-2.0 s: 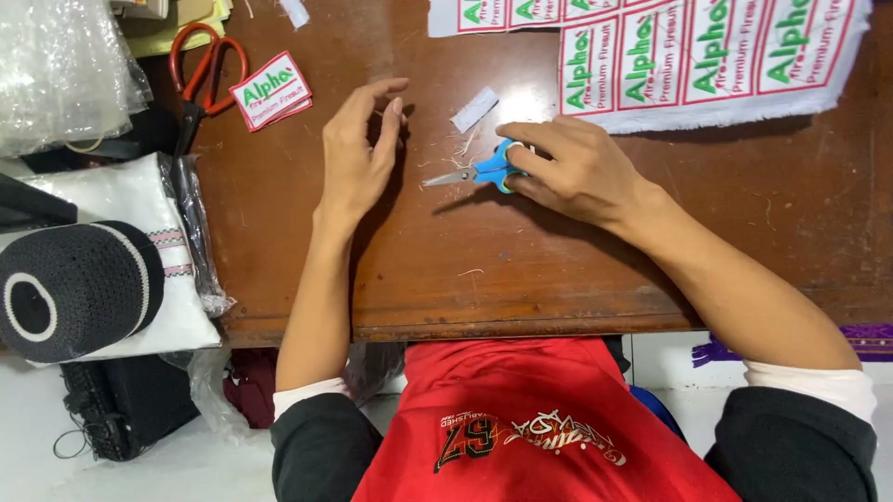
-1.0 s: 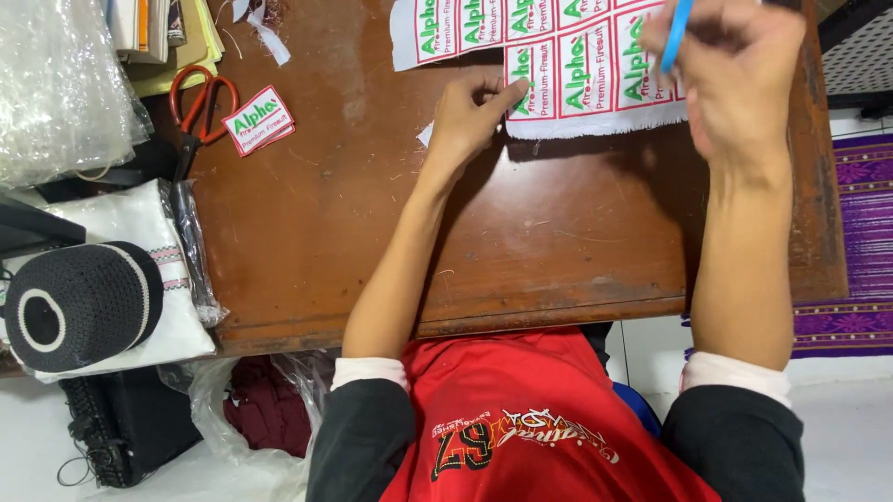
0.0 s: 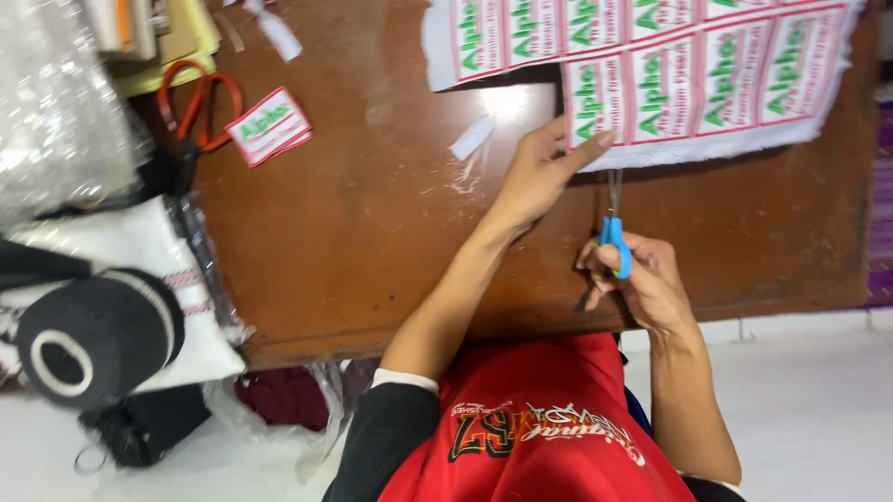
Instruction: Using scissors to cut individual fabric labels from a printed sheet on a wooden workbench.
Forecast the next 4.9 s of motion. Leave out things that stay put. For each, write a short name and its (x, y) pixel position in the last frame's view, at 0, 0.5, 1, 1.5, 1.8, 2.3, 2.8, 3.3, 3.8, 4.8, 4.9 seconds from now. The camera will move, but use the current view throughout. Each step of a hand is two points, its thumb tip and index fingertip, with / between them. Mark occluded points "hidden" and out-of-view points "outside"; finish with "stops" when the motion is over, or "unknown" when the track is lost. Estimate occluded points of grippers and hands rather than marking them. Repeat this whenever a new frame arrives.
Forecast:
small blue-handled scissors: (613, 230) (626, 220) (626, 208) (623, 210) (624, 208) (628, 206) (630, 208) (627, 206) stops
fabric sheet of Alpha labels: (649, 63) (661, 35) (673, 27) (672, 33) (669, 35) (665, 37) (662, 42) (664, 48) stops
left hand: (616, 132)/(611, 114) (618, 137)/(606, 119) (618, 137)/(607, 121) (618, 143)/(604, 125) (619, 144)/(603, 126) (623, 150)/(606, 126) (621, 157)/(603, 129) (624, 160)/(605, 134) (617, 137)/(603, 123) (625, 145)/(613, 132) (625, 146)/(613, 135)
right hand: (599, 245)/(584, 254) (611, 235)/(604, 244) (611, 226)/(619, 240) (605, 232)/(616, 243) (603, 230)/(604, 234) (604, 231)/(607, 231) (608, 227)/(617, 239) (610, 226)/(617, 235) (603, 221)/(613, 236) (601, 217)/(616, 231) (600, 216)/(615, 229)

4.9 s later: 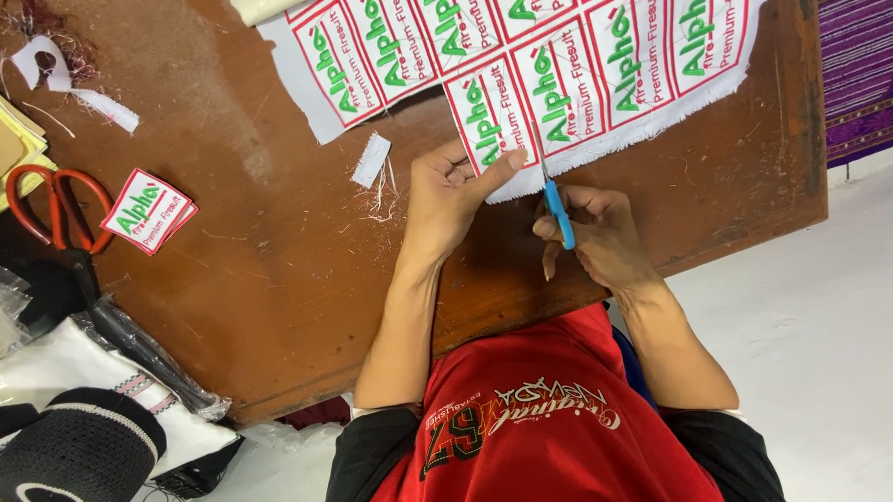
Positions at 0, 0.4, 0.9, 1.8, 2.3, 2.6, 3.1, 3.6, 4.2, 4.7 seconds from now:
small blue-handled scissors: (553, 195) (555, 193) (556, 190) (555, 177) (556, 169) (556, 163) (554, 153) (550, 147) (551, 136) (549, 132)
left hand: (529, 155)/(516, 135) (534, 155)/(517, 129) (536, 156)/(501, 99) (540, 166)/(497, 90) (543, 168)/(503, 94) (543, 170)/(506, 97) (543, 170)/(512, 102) (546, 169)/(516, 104) (550, 176)/(520, 112) (548, 184)/(522, 125)
right hand: (527, 222)/(547, 230) (529, 216)/(553, 226) (531, 212)/(556, 224) (536, 202)/(556, 217) (539, 194)/(556, 208) (536, 190)/(554, 204) (539, 178)/(554, 196) (530, 173)/(552, 193) (525, 160)/(551, 185) (517, 152)/(548, 177)

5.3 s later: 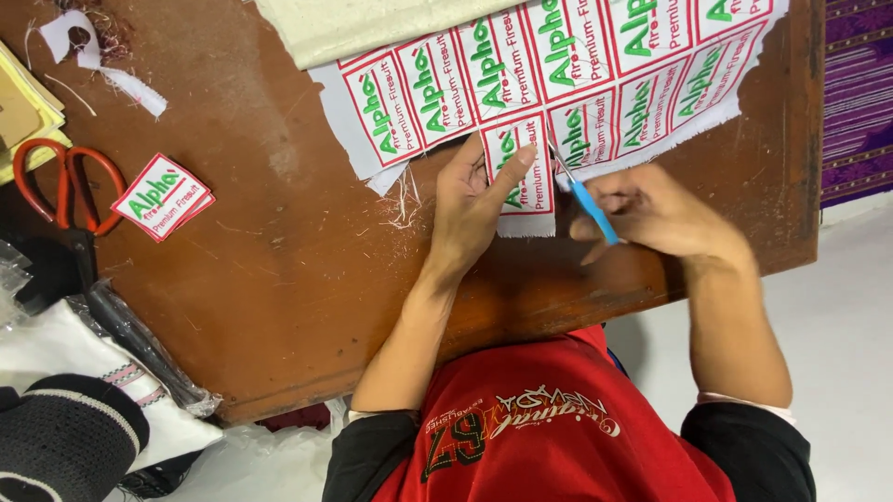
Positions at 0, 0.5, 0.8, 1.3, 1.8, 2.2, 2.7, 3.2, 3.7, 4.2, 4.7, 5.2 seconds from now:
small blue-handled scissors: (583, 198) (632, 135) (631, 106) (619, 102) (606, 104) (601, 107) (604, 106) (595, 110) (582, 114) (586, 117) (584, 118) (571, 123)
fabric sheet of Alpha labels: (569, 91) (564, 88) (561, 87) (547, 88) (536, 90) (537, 94) stops
left hand: (534, 152)/(524, 123) (529, 155)/(487, 122) (531, 161)/(484, 150) (529, 158)/(502, 95) (526, 162)/(501, 95) (525, 163)/(506, 97) (522, 163)/(503, 97) (522, 164)/(503, 95) (525, 168)/(496, 89) (531, 177)/(494, 90) (532, 185)/(495, 91) (536, 182)/(503, 90)
right hand: (574, 229)/(593, 230) (676, 160)/(672, 135) (663, 136)/(688, 118) (631, 137)/(691, 88) (621, 137)/(675, 85) (618, 142)/(666, 101) (622, 137)/(674, 86) (612, 125)/(658, 114) (595, 153)/(651, 106) (609, 158)/(655, 108) (614, 138)/(655, 101) (602, 144)/(647, 103)

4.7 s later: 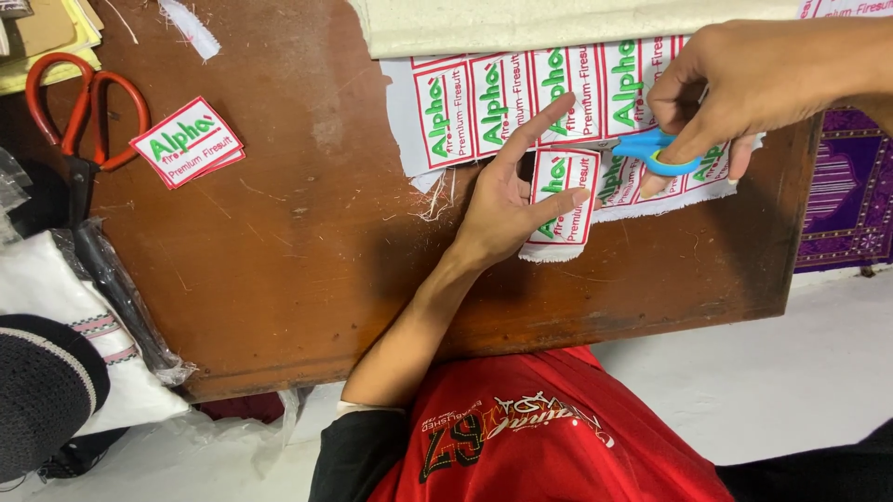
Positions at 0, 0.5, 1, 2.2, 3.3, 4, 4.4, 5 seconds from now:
small blue-handled scissors: (633, 146) (623, 148) (620, 152) (613, 163) (672, 126) (500, 222) (472, 246) (471, 255)
fabric sheet of Alpha labels: (603, 117) (602, 118) (603, 119) (607, 124) (615, 157) stops
single Alpha fabric label: hidden hidden hidden (567, 219) (355, 269) (376, 245) (386, 280) (377, 271)
left hand: (587, 195)/(566, 104) (589, 194)/(570, 106) (592, 200)/(574, 109) (596, 214)/(582, 113) (414, 256)/(363, 264) (402, 257)/(359, 194) (404, 272)/(397, 255) (400, 264)/(383, 238)
right hand: (657, 169)/(703, 143) (648, 172)/(699, 142) (642, 181)/(694, 142) (637, 191)/(684, 168) (619, 113)/(692, 119) (488, 255)/(499, 242) (462, 280)/(477, 268) (459, 288)/(477, 275)

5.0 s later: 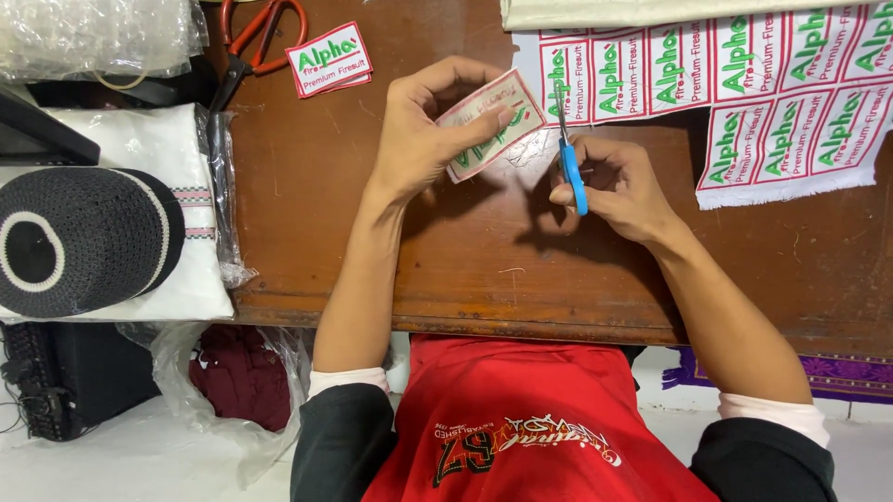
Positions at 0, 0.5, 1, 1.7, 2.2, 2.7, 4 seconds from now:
small blue-handled scissors: (569, 162) (618, 125) (585, 133) (558, 178) stops
single Alpha fabric label: (490, 125) (539, 120) (533, 149) (480, 119) stops
left hand: (515, 117)/(506, 86) (580, 153)/(568, 134) (572, 159)/(561, 132) (520, 110)/(504, 112) (525, 115)/(500, 126) stops
right hand: (550, 196)/(569, 191) (588, 151)/(625, 142) (575, 162)/(617, 150) (546, 219)/(564, 205) (548, 219)/(574, 204) (546, 219)/(579, 205) (546, 219)/(581, 205)

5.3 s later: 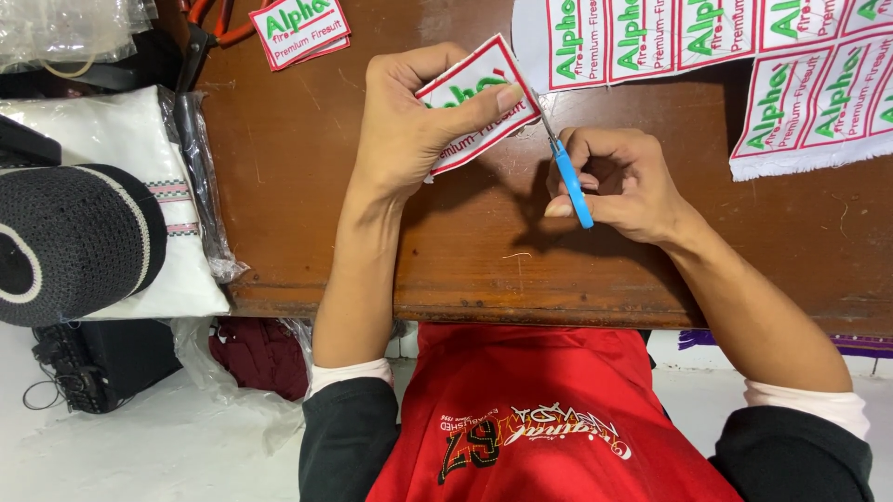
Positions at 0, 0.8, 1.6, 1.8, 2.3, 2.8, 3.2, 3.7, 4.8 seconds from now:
left hand: (521, 91)/(487, 108) (524, 96)/(491, 113) (523, 98)/(495, 111) (523, 97)/(494, 112) (522, 98)/(494, 112) (524, 101)/(496, 113) (524, 100)/(496, 111) (526, 104)/(498, 115) (529, 108)/(498, 120)

